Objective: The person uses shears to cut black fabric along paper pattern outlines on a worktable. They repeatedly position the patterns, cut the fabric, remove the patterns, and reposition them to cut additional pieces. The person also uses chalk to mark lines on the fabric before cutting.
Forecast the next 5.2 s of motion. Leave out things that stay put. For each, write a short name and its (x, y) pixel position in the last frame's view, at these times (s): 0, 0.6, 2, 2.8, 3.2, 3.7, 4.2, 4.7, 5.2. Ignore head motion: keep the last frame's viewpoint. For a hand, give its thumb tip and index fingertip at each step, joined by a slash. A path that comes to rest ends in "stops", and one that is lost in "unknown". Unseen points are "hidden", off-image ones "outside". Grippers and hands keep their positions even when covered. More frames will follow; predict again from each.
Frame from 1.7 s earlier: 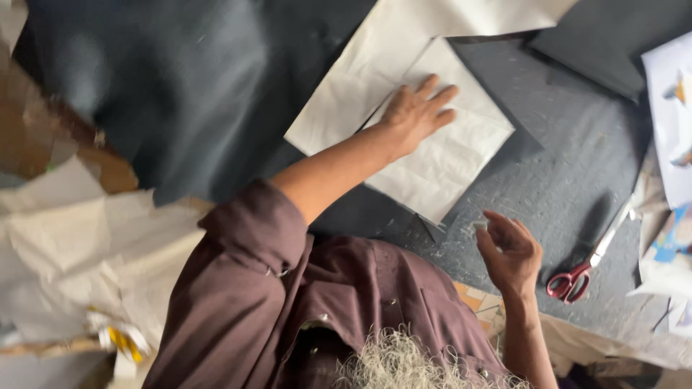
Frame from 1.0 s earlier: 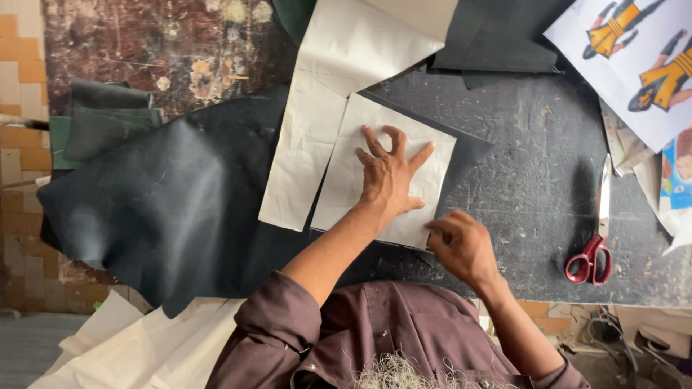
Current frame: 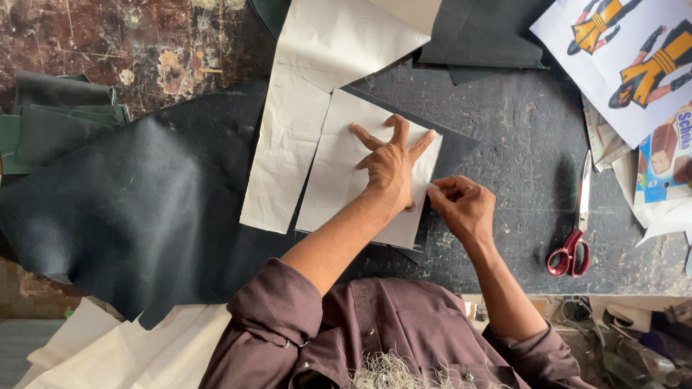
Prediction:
square white paper pattern: (368, 171) (370, 168) (346, 153) (382, 152) (384, 153) (381, 154) (373, 154) (362, 159) (361, 156)
long white paper pattern: (306, 73) (306, 73) (248, 4) (245, 46) stops
small tailor's chalk: (432, 188) (425, 228) (247, 4) (387, 154) (386, 154) (384, 156) (378, 158) (298, 206) (287, 222)
left hand: (402, 213)/(428, 127) (412, 216)/(426, 126) (398, 194)/(383, 126) (347, 168)/(322, 135) (335, 157)/(306, 130) (327, 151)/(303, 131) (358, 164)/(361, 140) (385, 190)/(369, 148) (388, 196)/(372, 152)
right hand: (434, 186)/(438, 182) (426, 231)/(430, 224) (250, 13)/(250, 8) (387, 162)/(387, 152) (387, 161)/(385, 152) (387, 163)/(384, 154) (383, 162)/(382, 151) (308, 204)/(296, 196) (299, 205)/(290, 215)

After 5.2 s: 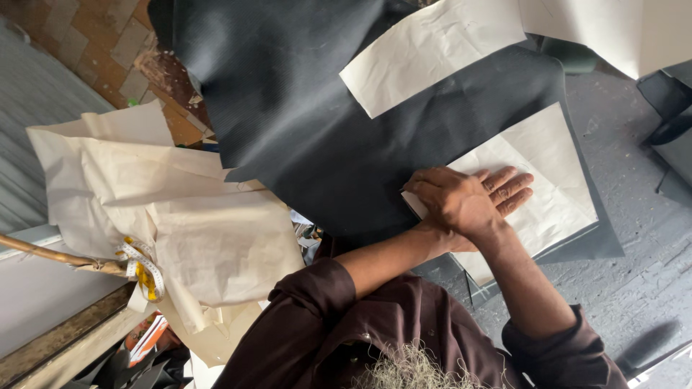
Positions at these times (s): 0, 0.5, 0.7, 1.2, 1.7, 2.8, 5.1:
square white paper pattern: (508, 189) (499, 191) (501, 192) (501, 194) (491, 194) (496, 197) outside
small tailor's chalk: (407, 190) (411, 185) (402, 192) (464, 157) (538, 99) (604, 90) hidden
large black fabric sheet: (319, 119) (319, 119) (319, 119) (319, 119) (319, 119) (319, 119) (391, 146)
left hand: (500, 241)/(522, 194) (500, 237)/(523, 189) (500, 244)/(519, 190) (505, 228)/(502, 200) (496, 226)/(518, 184) (500, 227)/(523, 184) (526, 319)/(512, 315)
right hand: (430, 186)/(415, 187) (436, 190)/(418, 187) (438, 191)/(423, 181) (475, 158)/(469, 154) (549, 91)/(543, 99) (605, 99)/(600, 99) (608, 350)/(586, 359)

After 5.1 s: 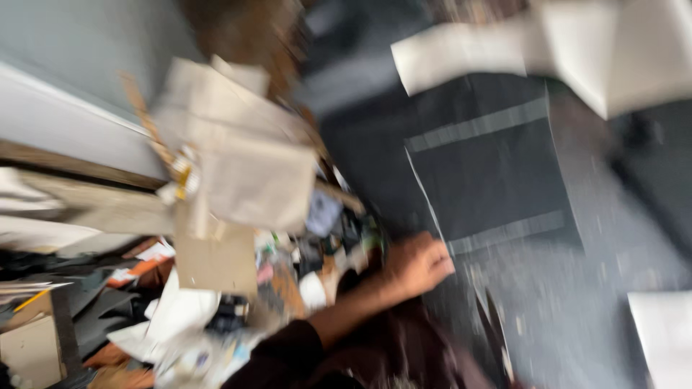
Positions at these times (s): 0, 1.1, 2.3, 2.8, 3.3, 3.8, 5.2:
red-handled shears: (496, 335) (473, 291) (461, 233) (453, 214) (440, 194) (543, 219) (367, 268)
large black fabric sheet: (400, 124) (402, 155) (399, 151) (394, 146) (393, 140) (406, 118) (365, 115)
left hand: (452, 267)/(442, 262) (444, 249)/(449, 247) (429, 222)/(434, 215) (433, 221)/(434, 212) (428, 218)/(429, 212) (398, 195)/(396, 190) (377, 149)/(373, 149)
right hand: (526, 371)/(506, 386) (472, 318)/(490, 340) (456, 247)/(475, 269) (443, 226)/(462, 246) (430, 209)/(448, 228) (532, 249)/(548, 255) (351, 270)/(336, 288)

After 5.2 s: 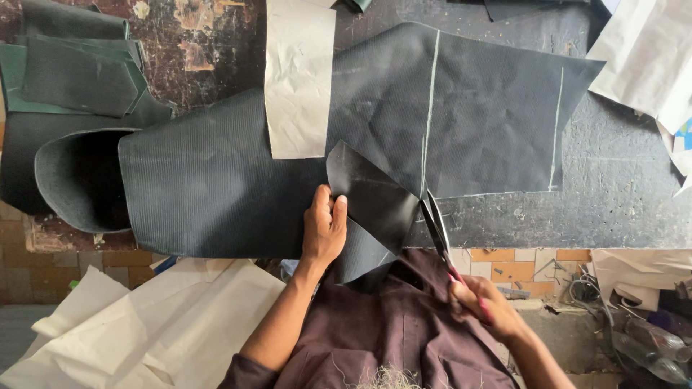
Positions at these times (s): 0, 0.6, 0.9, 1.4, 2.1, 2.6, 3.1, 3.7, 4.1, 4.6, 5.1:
red-handled shears: (451, 265) (422, 238) (428, 207) (431, 184) (431, 158) (433, 133) (453, 154) (541, 273) (547, 264) (547, 234) (550, 230)
large black fabric sheet: (297, 189) (287, 185) (282, 182) (280, 179) (277, 179) (273, 183) (278, 172) (273, 161) stops
square black fabric piece: hidden hidden hidden hidden hidden hidden (509, 119) (506, 125) (524, 121) (530, 117) (531, 111)
left hand: (345, 196)/(338, 197) (344, 191)/(339, 193) (345, 189)/(339, 189) (345, 190)/(339, 189) (345, 190)/(340, 189) (343, 191)/(338, 190) (362, 191)/(350, 172) (494, 195)/(500, 193) (521, 182)/(525, 182) (529, 178)/(537, 179) (528, 175)/(537, 175)
right hand: (454, 286)/(455, 302) (412, 255)/(401, 266) (419, 225)/(415, 249) (424, 197)/(423, 226) (422, 159)/(424, 190) (423, 130)/(425, 166) (445, 180)/(455, 197) (555, 300)/(548, 309) (563, 289)/(552, 304) (548, 252)/(540, 266) (545, 243)/(545, 262)

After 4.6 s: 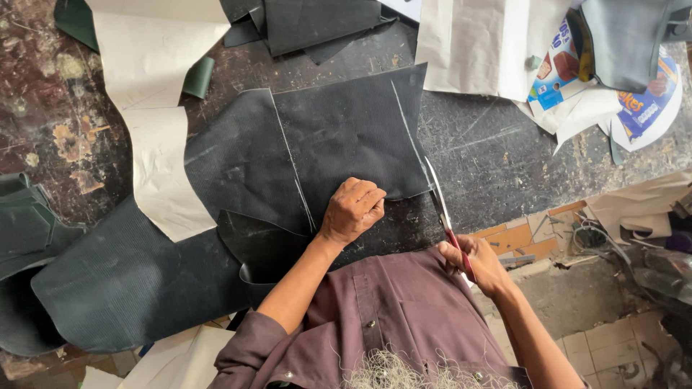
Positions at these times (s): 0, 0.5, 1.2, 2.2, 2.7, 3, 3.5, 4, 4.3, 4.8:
red-handled shears: (448, 225) (447, 221) (428, 171) (413, 140) (446, 148) (458, 170) stops
large black fabric sheet: (184, 254) (184, 254) (184, 254) (184, 254) (148, 287) (152, 275) (209, 253) (277, 279) (274, 263) (202, 324)
square black fabric piece: (349, 146) (349, 140) (349, 138) (347, 147) (315, 159) (333, 165) (400, 159) (441, 160) (443, 161) (273, 278)
left hand: (378, 195)/(381, 194) (377, 192)/(380, 191) (378, 193)/(382, 189) (378, 198)/(380, 194) (271, 249)/(251, 236) (279, 263)/(237, 253) (333, 261)/(320, 249) (257, 254)/(245, 240) (158, 254)/(144, 240) outside
right hand: (442, 247)/(448, 260) (434, 240)/(448, 256) (419, 188)/(430, 210) (402, 153)/(416, 171) (436, 182)/(450, 171) (405, 188)/(427, 176) (455, 156)/(458, 157) (482, 142)/(471, 139) (460, 165)/(445, 157) (337, 292)/(328, 279)

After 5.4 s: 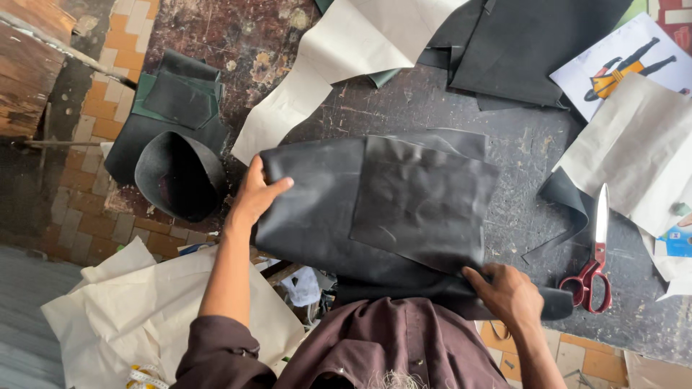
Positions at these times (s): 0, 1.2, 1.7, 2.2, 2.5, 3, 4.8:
large black fabric sheet: (341, 221) (360, 208) (360, 208) (360, 208) (360, 208) (360, 208) (403, 242)
square black fabric piece: (424, 202) (456, 198) (475, 200) (460, 224) (451, 222) (442, 230) hidden
left hand: (290, 180)/(273, 157) (429, 146)/(426, 130) (456, 179)/(468, 164) (498, 252)/(435, 226) (475, 172)/(480, 83) (375, 179)/(362, 138) (305, 290)/(305, 261)
right hand: (466, 269)/(483, 279) (490, 238)/(506, 231) (492, 238)/(503, 226) (499, 234)/(495, 223) (497, 234)/(496, 225) (496, 226)/(486, 200) unknown

